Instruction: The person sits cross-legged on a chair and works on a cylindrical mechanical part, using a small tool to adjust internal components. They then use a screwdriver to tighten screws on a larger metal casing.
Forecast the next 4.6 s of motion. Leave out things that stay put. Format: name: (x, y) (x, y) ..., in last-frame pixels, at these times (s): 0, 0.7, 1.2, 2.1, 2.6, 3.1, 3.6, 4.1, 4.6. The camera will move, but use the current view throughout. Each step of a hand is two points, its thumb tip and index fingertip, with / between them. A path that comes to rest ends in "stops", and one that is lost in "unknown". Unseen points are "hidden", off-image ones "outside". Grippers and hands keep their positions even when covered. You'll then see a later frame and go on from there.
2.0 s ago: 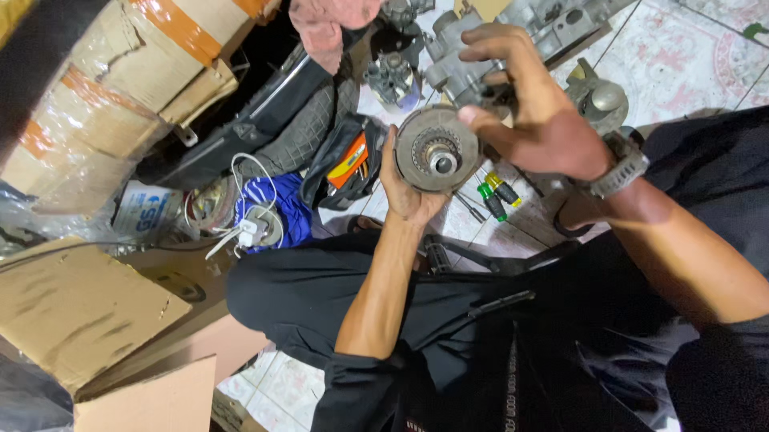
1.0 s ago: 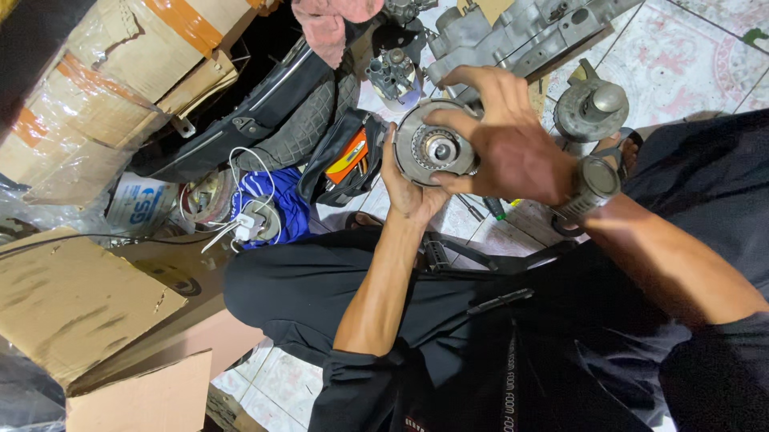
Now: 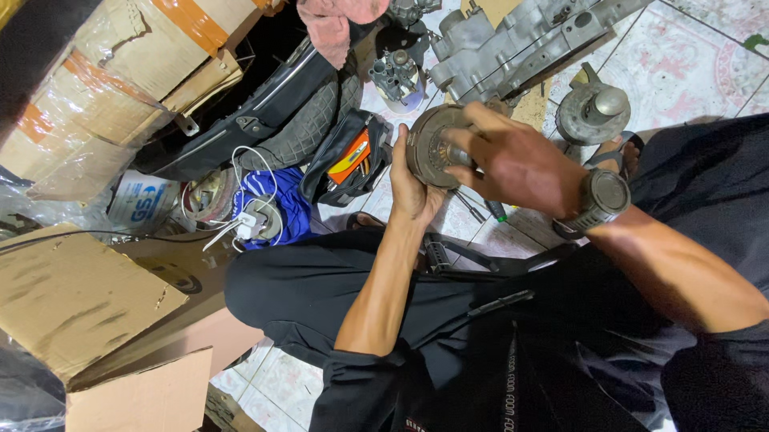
round metal clutch drum with shaft: (442, 148) (369, 141) (372, 147) (364, 143) (385, 157) (417, 162) (422, 166) (420, 164) (440, 162)
thin wire snap ring: hidden (440, 138) (440, 138) (430, 145) (445, 135) (497, 100) (433, 169) (419, 168) (441, 161)
left hand: (399, 124)/(444, 122) (330, 136)/(358, 131) (327, 136)/(355, 130) (315, 134)/(364, 127) (319, 146)/(389, 119) (359, 149)/(417, 129) (358, 162)/(422, 128) (385, 161)/(417, 135) (396, 145)/(435, 135)
right hand: (452, 171)/(447, 141) (463, 109)/(461, 97) (458, 128)/(462, 125) (444, 138)/(446, 136) (479, 117)/(477, 103) (549, 95)/(551, 54) (471, 149)/(459, 119) (462, 146)/(453, 120) (476, 110)/(474, 105)

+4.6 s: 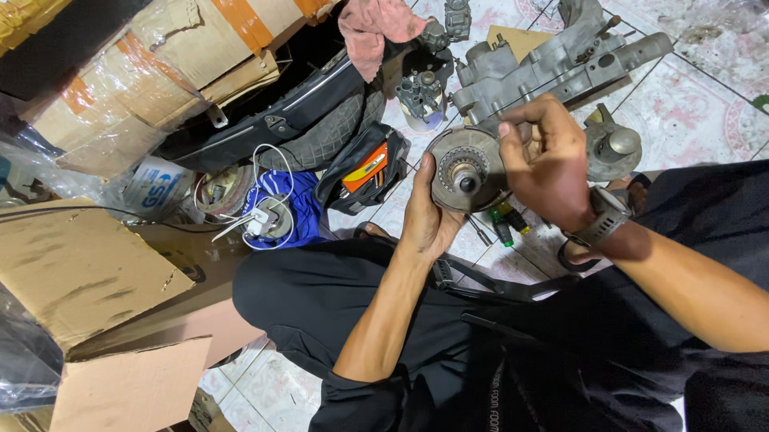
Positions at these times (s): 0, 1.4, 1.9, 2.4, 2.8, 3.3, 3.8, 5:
round metal clutch drum with shaft: (465, 170) (469, 161) (460, 158) (450, 155) (450, 157) (447, 156) (447, 164) (452, 169)
thin wire snap ring: (469, 168) (468, 159) (459, 156) (451, 153) (451, 154) (448, 153) (449, 160) (453, 167)
left hand: (426, 149)/(463, 145) (439, 163)/(439, 130) (425, 158)/(424, 123) (410, 149)/(417, 121) (410, 151)/(419, 124) (408, 150)/(414, 122) (409, 152)/(418, 125) (420, 154)/(429, 129)
right hand: (507, 123)/(506, 118) (514, 113)/(515, 109) (507, 117)/(509, 111) (493, 165)/(487, 116) (490, 162)/(481, 111) (478, 155)/(480, 114) (488, 157)/(484, 120) (500, 153)/(487, 136)

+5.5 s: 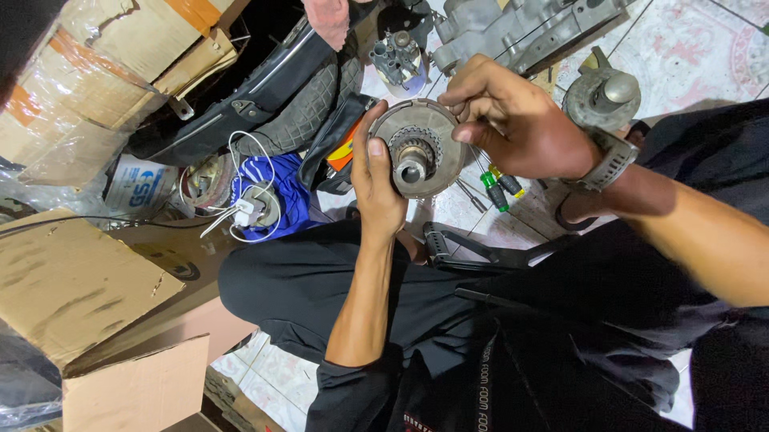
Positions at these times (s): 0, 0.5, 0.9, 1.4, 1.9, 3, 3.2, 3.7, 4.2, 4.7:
round metal clutch drum with shaft: (417, 149) (426, 158) (425, 160) (424, 157) (433, 164) (431, 158) (428, 153) (422, 143) stops
thin wire snap ring: (418, 146) (426, 156) (425, 158) (424, 155) (433, 162) (431, 157) (428, 151) (422, 142) (423, 137) hidden
left hand: (373, 144)/(381, 110) (381, 148)/(395, 114) (380, 151)/(392, 117) (374, 148)/(386, 112) (387, 149)/(402, 117) (386, 152)/(392, 113) (354, 154)/(393, 110) (344, 148)/(381, 100) (376, 143)/(376, 102) (373, 143)/(372, 102)
right hand: (456, 129)/(448, 102) (457, 132)/(461, 127) (460, 125)/(456, 116) (456, 116)/(442, 109) (468, 136)/(474, 120) (456, 134)/(436, 102) (458, 118)/(442, 97) (469, 82)/(436, 85) (453, 124)/(429, 86) (463, 105)/(428, 78)

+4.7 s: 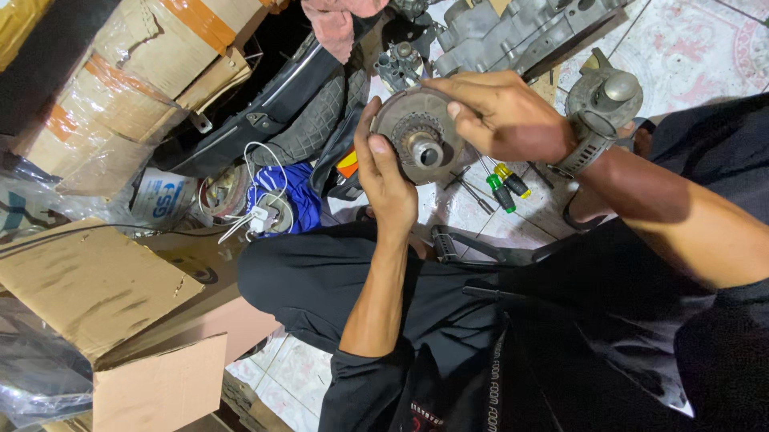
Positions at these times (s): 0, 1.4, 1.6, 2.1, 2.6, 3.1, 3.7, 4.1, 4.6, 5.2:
left hand: (374, 142)/(372, 106) (383, 116)/(396, 138) (381, 109)/(398, 134) (382, 126)/(393, 137) (381, 121)/(391, 132) (369, 120)/(387, 137) (378, 123)/(391, 129) (375, 122)/(388, 127) (381, 116)/(400, 126) (373, 121)/(387, 138)
right hand: (456, 104)/(423, 81) (432, 102)/(457, 119) (434, 99)/(455, 128) (430, 113)/(456, 127) (436, 116)/(459, 132) (438, 104)/(452, 141) (432, 109)/(452, 133) (430, 113)/(457, 143) (431, 131)/(451, 142) (439, 108)/(452, 140)

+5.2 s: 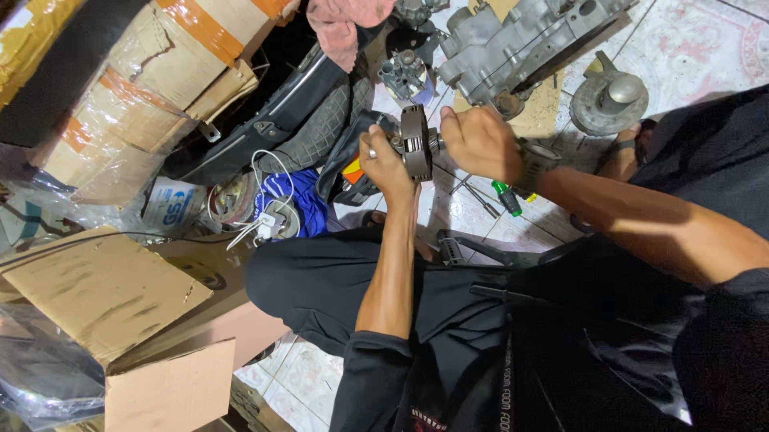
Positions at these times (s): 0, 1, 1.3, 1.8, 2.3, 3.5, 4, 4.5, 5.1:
left hand: (378, 130)/(392, 147) (385, 134)/(398, 145) (377, 132)/(390, 148) (380, 134)/(390, 145) (384, 134)/(392, 145) (381, 131)/(390, 132) (386, 129)/(396, 129) (387, 127)/(399, 125) (390, 128)/(404, 124)
right hand: (443, 117)/(456, 148) (440, 132)/(460, 139) (441, 123)/(456, 156) (438, 121)/(460, 136) (433, 135)/(453, 135) (429, 167)/(425, 134) (424, 153)/(442, 143) (428, 165)/(428, 135) (438, 162)/(430, 139)

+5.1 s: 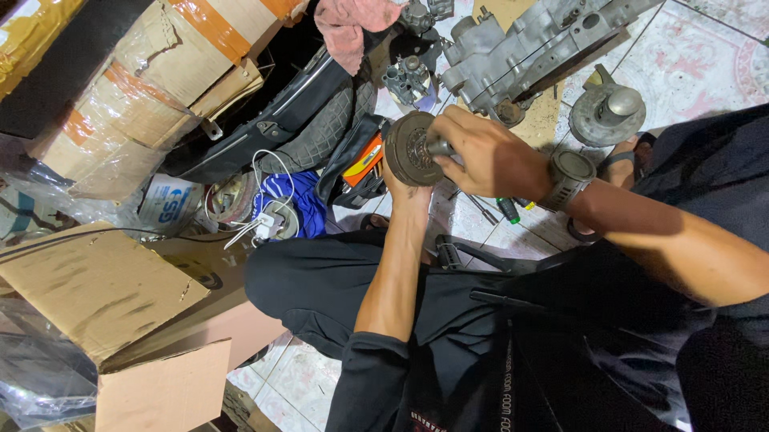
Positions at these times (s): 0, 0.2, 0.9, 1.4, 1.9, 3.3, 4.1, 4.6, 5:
round metal clutch drum with shaft: (417, 149) (417, 149) (420, 150) (419, 152) (419, 151) (451, 105) (434, 131) (439, 138) (439, 137)
left hand: (391, 129)/(405, 126) (392, 128)/(407, 125) (395, 129)/(411, 123) (397, 130)/(416, 124) (395, 129)/(416, 122) (358, 131)/(375, 143) (350, 138)/(353, 136) (359, 139)/(355, 134) (374, 140)/(358, 136)
right hand: (440, 164)/(433, 141) (436, 163)/(437, 130) (445, 167)/(441, 142) (432, 163)/(449, 143) (449, 168)/(449, 146) (457, 104)/(469, 82) (424, 129)/(446, 130) (436, 147)/(447, 132) (454, 124)/(454, 113)

